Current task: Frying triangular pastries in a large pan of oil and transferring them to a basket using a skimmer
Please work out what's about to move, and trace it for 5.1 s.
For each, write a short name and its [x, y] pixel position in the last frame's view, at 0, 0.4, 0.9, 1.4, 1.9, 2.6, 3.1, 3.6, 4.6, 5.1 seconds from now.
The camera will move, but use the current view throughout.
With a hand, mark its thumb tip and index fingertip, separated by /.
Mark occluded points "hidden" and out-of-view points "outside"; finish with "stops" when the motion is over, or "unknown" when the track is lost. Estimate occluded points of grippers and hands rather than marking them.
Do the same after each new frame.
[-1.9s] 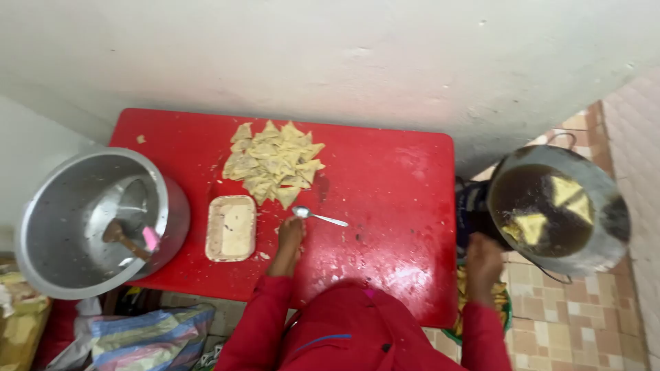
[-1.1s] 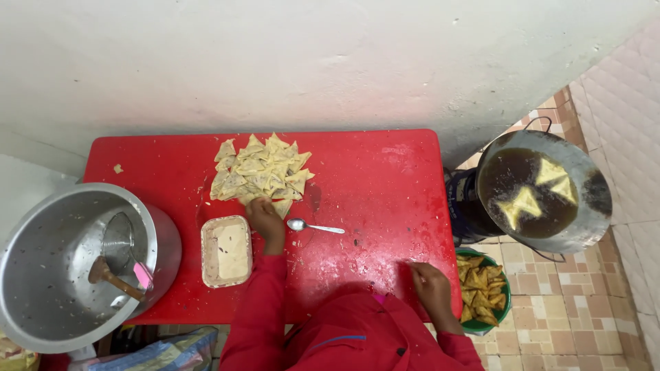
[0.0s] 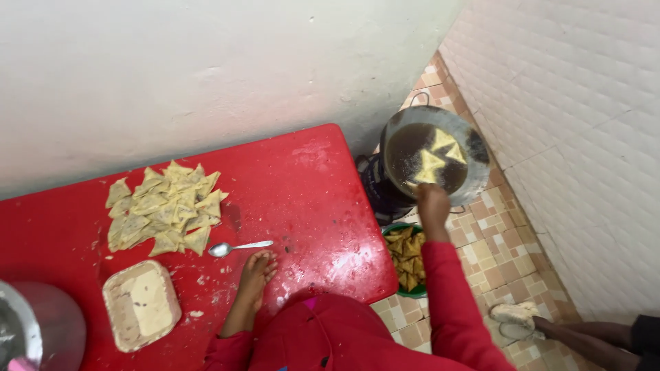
triangular pastry: [417, 188] [403, 184] stops
triangular pastry: [197, 240] [197, 240] [197, 240] [196, 245] [227, 269] [316, 255] [436, 191] [457, 165] stops
triangular pastry: hidden hidden hidden hidden hidden hidden hidden hidden [168, 203] [303, 240]
left hand: [266, 253]/[268, 250] [251, 246]/[253, 248] [208, 236]/[207, 233] [214, 240]/[211, 239] [227, 256]/[226, 271] [299, 262]/[304, 257] [270, 260]/[273, 257] [208, 239]/[221, 241] [174, 197]/[172, 202] [295, 239]/[293, 232]
right hand: [419, 189]/[418, 188] [398, 216]/[395, 217] [386, 245]/[380, 241] [365, 249]/[358, 246] [349, 256]/[348, 252] [330, 252]/[327, 247] [428, 195]/[426, 188] [350, 257]/[350, 255] [348, 272]/[350, 269] [297, 260]/[292, 260]

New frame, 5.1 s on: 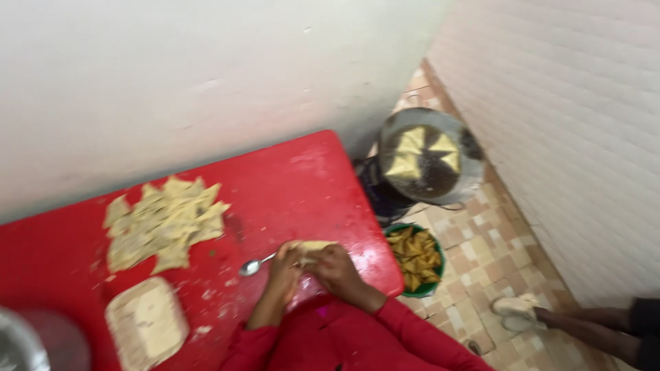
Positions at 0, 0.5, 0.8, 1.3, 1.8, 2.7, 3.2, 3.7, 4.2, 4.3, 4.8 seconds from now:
triangular pastry: [312, 248] [377, 204] [412, 182] [409, 171] stops
triangular pastry: hidden hidden hidden hidden [162, 224] outside outside [173, 326] [193, 290] [198, 285] [222, 267]
left hand: [302, 247]/[299, 241] [297, 257]/[299, 255] [273, 266]/[274, 267] [182, 243]/[196, 252] [187, 229]/[171, 224] outside outside [163, 328]/[158, 321] [182, 298]/[179, 290] [184, 293]/[181, 286] [206, 277]/[204, 271]
right hand: [307, 269]/[302, 269] [373, 208]/[370, 201] [406, 184]/[409, 186] [326, 277]/[315, 269] [369, 263]/[366, 257] [191, 318]/[177, 307] [163, 315]/[173, 310] [175, 331]/[152, 343] [194, 297]/[169, 306] [203, 292]/[175, 303] [230, 269]/[213, 277]

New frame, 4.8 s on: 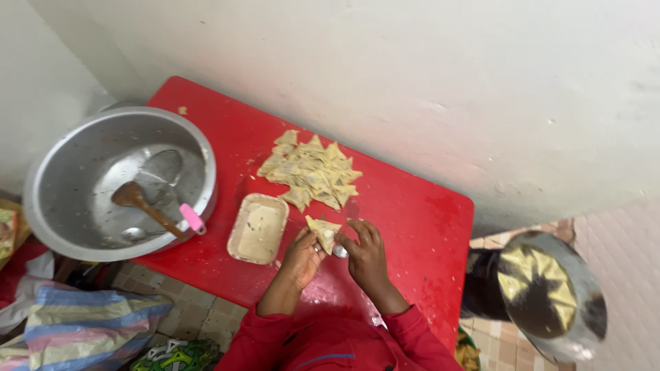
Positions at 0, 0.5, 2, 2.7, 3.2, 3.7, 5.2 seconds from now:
triangular pastry: [323, 232] [368, 252] hidden [517, 296] stops
triangular pastry: hidden hidden [334, 196] [340, 190] [387, 262] [357, 281] [250, 255]
left hand: [318, 230]/[318, 225] [359, 251]/[358, 251] [344, 215]/[331, 213] [339, 191]/[340, 192] [379, 257]/[379, 245] [364, 296]/[339, 265] [257, 259]/[253, 242]
right hand: [354, 241]/[337, 236] [376, 268]/[377, 265] [449, 308]/[443, 310] [444, 320]/[443, 314] [427, 287]/[426, 278] [366, 280]/[361, 273] [273, 247]/[255, 243]

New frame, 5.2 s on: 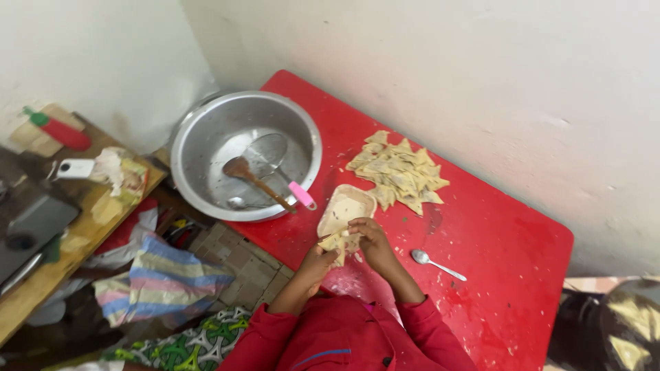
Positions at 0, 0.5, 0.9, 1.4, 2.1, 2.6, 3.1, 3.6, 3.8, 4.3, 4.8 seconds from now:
triangular pastry: [339, 244] [345, 242] [337, 240] [348, 242] [434, 274] [434, 275] [431, 276] [461, 287] [514, 308] [621, 363] hidden
left hand: [345, 250]/[339, 233] [351, 248]/[349, 233] [346, 250]/[343, 231] [354, 252]/[354, 237] [438, 285]/[440, 268] [433, 285]/[435, 267] [429, 285]/[430, 267] [446, 287]/[450, 290] [470, 291]/[472, 304] [429, 283]/[431, 288] [391, 202]/[377, 188]
right hand: [362, 241]/[348, 233] [368, 250]/[350, 237] [359, 249]/[340, 233] [373, 248]/[364, 237] [453, 291]/[446, 272] [461, 291]/[446, 276] [458, 297]/[444, 279] [473, 308]/[473, 302] [521, 314]/[520, 318] [615, 364]/[612, 360] [516, 348]/[515, 342]

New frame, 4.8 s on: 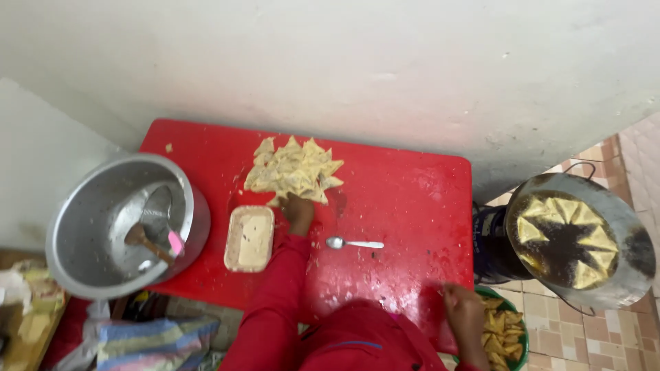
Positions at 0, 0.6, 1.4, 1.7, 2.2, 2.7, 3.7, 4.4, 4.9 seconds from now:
triangular pastry: hidden [291, 184] [349, 225] [387, 256] [540, 266] hidden hidden hidden hidden
triangular pastry: hidden hidden hidden hidden hidden [314, 192] [336, 177] [444, 242] [519, 257]
left hand: [302, 201]/[287, 192] [292, 187]/[294, 183] [335, 216]/[339, 215] [372, 244]/[374, 238] [359, 247]/[360, 245] [327, 223]/[327, 224] [326, 185]/[330, 183] [368, 247]/[371, 247] [347, 239]/[350, 238]
right hand: [445, 290]/[445, 284] [432, 296]/[433, 289] [396, 256]/[398, 246] [400, 255]/[403, 248] [528, 263]/[535, 264] [442, 278]/[440, 274] [420, 266]/[419, 258] [453, 252]/[450, 255] [527, 262]/[528, 253]

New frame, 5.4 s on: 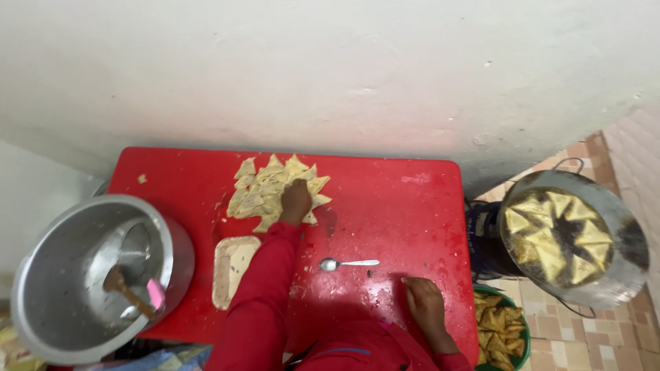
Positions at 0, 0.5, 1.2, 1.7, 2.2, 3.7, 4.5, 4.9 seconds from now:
triangular pastry: hidden [292, 186] [376, 287] [552, 272] hidden hidden hidden hidden
triangular pastry: hidden hidden [235, 207] [235, 207] [247, 204] [540, 262] hidden hidden
left hand: [302, 192]/[304, 183] [310, 194]/[304, 194] [372, 268]/[368, 261] [295, 229]/[295, 218] [249, 199]/[248, 204] [339, 263]/[339, 259] [237, 202]/[234, 207] [241, 196]/[237, 194]
right hand: [409, 287]/[404, 280] [418, 278]/[415, 271] [386, 288]/[386, 283] [545, 270]/[549, 274] [476, 269]/[476, 265] [535, 264]/[533, 267] [426, 280]/[424, 273] [433, 279]/[432, 272]

